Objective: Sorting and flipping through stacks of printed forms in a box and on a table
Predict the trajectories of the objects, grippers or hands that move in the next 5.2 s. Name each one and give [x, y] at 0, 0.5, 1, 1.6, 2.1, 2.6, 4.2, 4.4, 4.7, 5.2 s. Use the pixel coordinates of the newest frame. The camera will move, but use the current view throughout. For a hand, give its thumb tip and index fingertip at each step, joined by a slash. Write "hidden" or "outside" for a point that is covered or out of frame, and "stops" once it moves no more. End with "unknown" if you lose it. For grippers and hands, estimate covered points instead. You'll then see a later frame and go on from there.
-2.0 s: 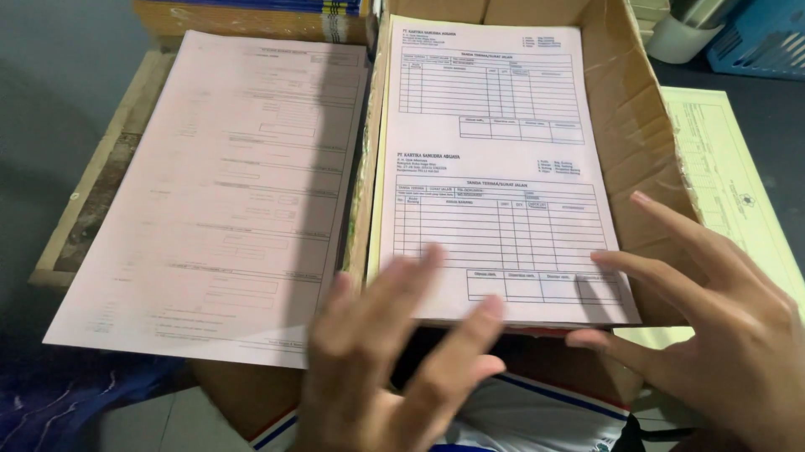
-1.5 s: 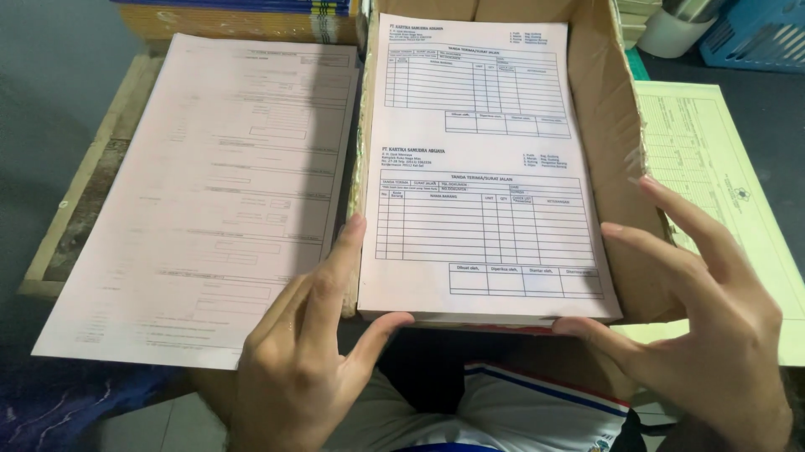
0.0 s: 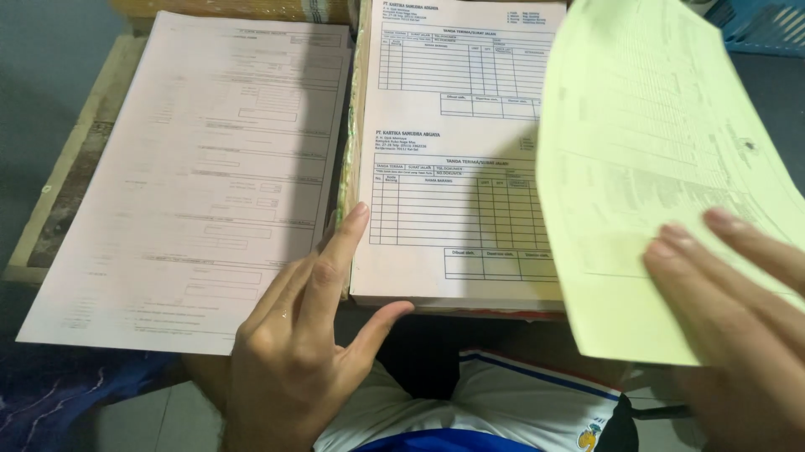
yellow form with round logo: hidden [482, 161] [485, 140] [485, 140] [485, 140] hidden hidden hidden hidden hidden
pink form with faint boxed sections: [214, 169] [214, 169] [214, 169] [214, 169] [158, 172] [405, 175] [447, 164] stops
pale yellow form with dense grid: hidden [681, 126] [681, 126] [681, 126] [681, 126] [681, 126] [681, 126] [681, 126] [681, 126] [703, 223]
left hand: [410, 302]/[356, 216] [454, 345]/[344, 211] [412, 296]/[340, 204] [365, 370]/[301, 244] [168, 300]/[161, 273] [480, 375]/[474, 342] [383, 308]/[342, 230] [384, 312]/[339, 230] [377, 311]/[321, 237] [372, 315]/[314, 237]

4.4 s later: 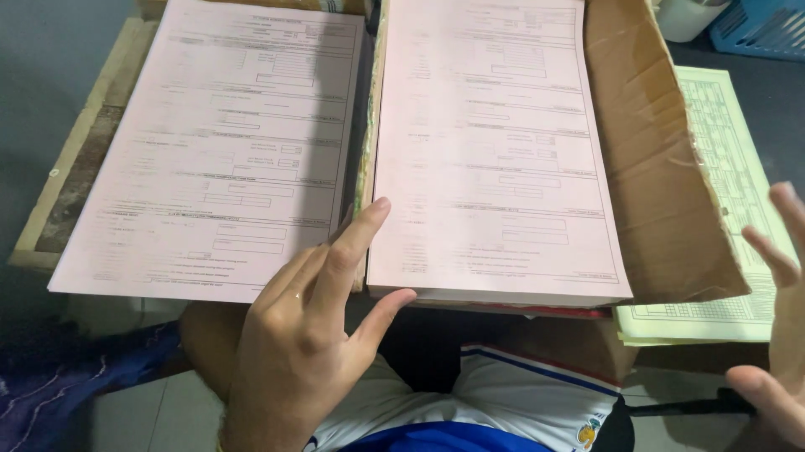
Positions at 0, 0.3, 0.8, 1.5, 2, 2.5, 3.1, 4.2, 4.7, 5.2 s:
pale yellow form with dense grid: [729, 188] [729, 188] [746, 206] [745, 198] [709, 181] [631, 143] [488, 158] [463, 155] stops
pink form with faint boxed sections: [233, 144] [233, 144] [233, 144] [233, 144] [233, 144] [233, 144] [233, 144] [233, 144] [198, 157] [161, 132]
left hand: [415, 294]/[380, 207] [408, 292]/[360, 215] [403, 297]/[354, 213] [403, 294]/[362, 211] [408, 293]/[361, 206] [419, 307]/[355, 201] [434, 348]/[328, 209] [321, 356]/[222, 261] [184, 335]/[173, 314] [23, 278]/outside
right hand: [732, 368]/[796, 202] [631, 382]/[651, 310] [704, 369]/[681, 328] [751, 344]/[714, 308] unknown

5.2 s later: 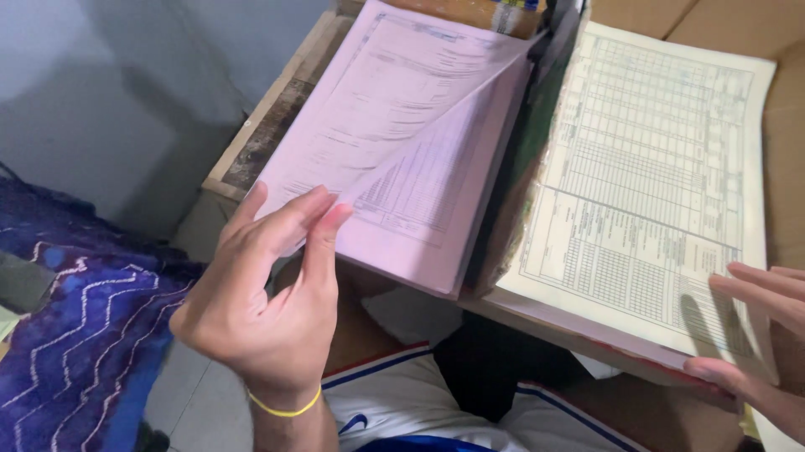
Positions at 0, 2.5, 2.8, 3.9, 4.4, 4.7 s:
pink form with faint boxed sections: [390, 113] hidden [617, 257] [738, 197] stops
right hand: [695, 366]/[722, 280] outside/[770, 312] [771, 336]/outside [771, 402]/outside outside outside

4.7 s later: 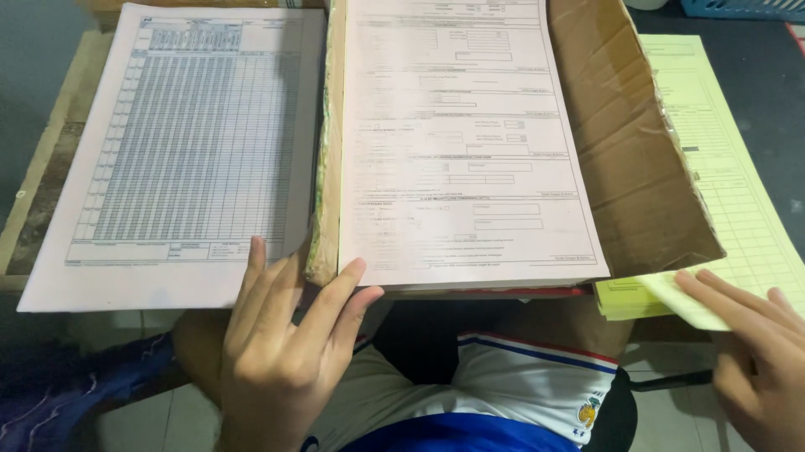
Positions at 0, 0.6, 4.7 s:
yellow form with ruled table: [717, 176] [642, 179] [381, 279]
pink form with dense grid: [191, 151] [191, 151] [295, 156]
left hand: [380, 288]/[362, 264] [389, 295]/[332, 248] [296, 335]/[279, 321]
right hand: [732, 357]/[668, 283] [721, 279]/[654, 235] unknown

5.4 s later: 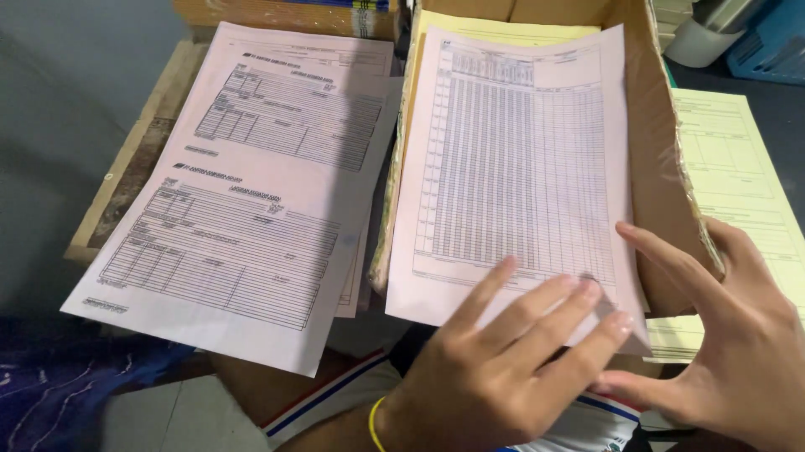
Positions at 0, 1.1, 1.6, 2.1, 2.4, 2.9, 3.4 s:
pink form with dense grid: [518, 176] [527, 153] stops
yellow two-part receipt form: [736, 188] [736, 188] [736, 188] outside outside [734, 153] [595, 162]
left hand: [608, 361]/[613, 318] [442, 292]/[417, 233] [445, 287]/[409, 231] [446, 288]/[410, 226] [446, 289]/[412, 229] [446, 291]/[411, 230] [447, 300]/[381, 227]
right hand: [589, 375]/[635, 226] [634, 374]/[772, 252] [686, 379]/[683, 324] [736, 378]/[737, 354] outside [787, 248]/[743, 249] [504, 298]/[489, 276]

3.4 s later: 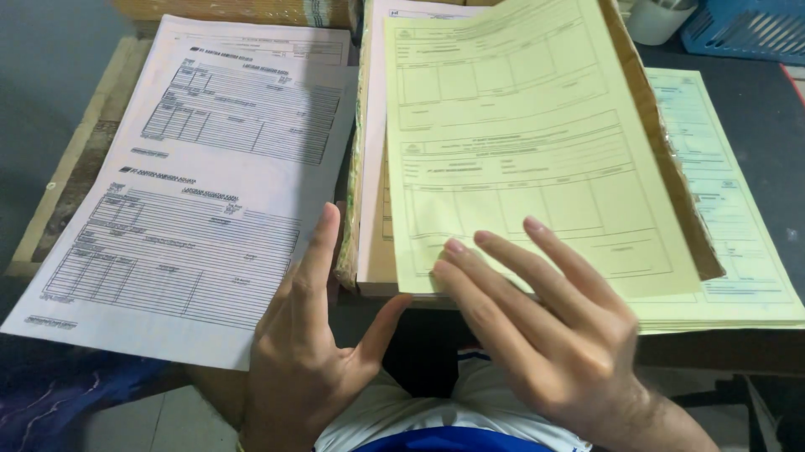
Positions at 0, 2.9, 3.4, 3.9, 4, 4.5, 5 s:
yellow two-part receipt form: [522, 144] [438, 172] stops
pale pink form with two tables: [211, 182] [169, 209] [212, 235] [383, 158] [420, 182] [505, 180] [505, 135]
left hand: [408, 295]/[328, 227] [150, 370]/[204, 317] [186, 391]/[196, 330] [509, 341]/[510, 325] [530, 357]/[537, 330] [496, 280]/[502, 278] [415, 284]/[392, 240]

